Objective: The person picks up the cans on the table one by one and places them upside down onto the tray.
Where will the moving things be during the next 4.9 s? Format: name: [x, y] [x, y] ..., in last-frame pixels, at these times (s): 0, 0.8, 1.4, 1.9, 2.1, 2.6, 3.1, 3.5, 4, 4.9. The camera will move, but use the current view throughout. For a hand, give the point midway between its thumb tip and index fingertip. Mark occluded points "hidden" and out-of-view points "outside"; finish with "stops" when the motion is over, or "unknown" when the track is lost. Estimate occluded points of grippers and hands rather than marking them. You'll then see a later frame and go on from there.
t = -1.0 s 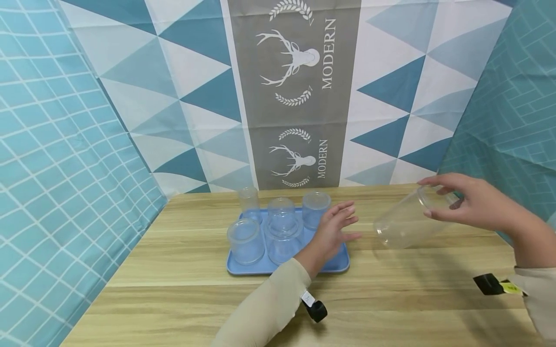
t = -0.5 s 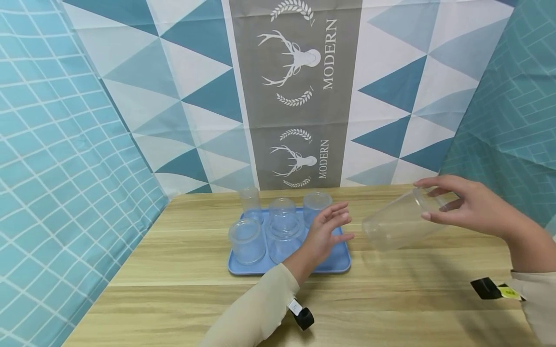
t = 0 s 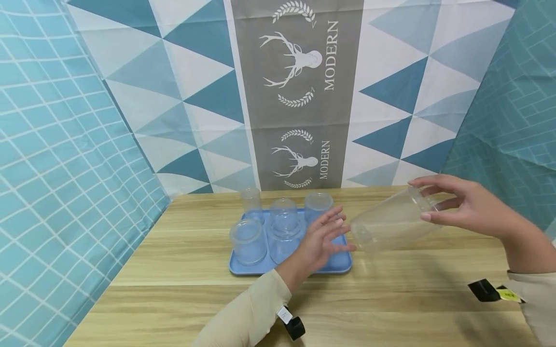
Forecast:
tall clear plastic can: [393, 221] [375, 220] [370, 210] [367, 206] [365, 205] [355, 199] [338, 190] [329, 192] [326, 197] [329, 217]
left hand: [340, 216] [344, 221] [334, 211] [326, 205] [324, 203] [316, 196] [300, 184] [295, 180] [296, 179] [324, 197]
right hand: [417, 201] [394, 202] [403, 195] [410, 189] [399, 197] [371, 223] [353, 245] [346, 251] [345, 253] [341, 254]

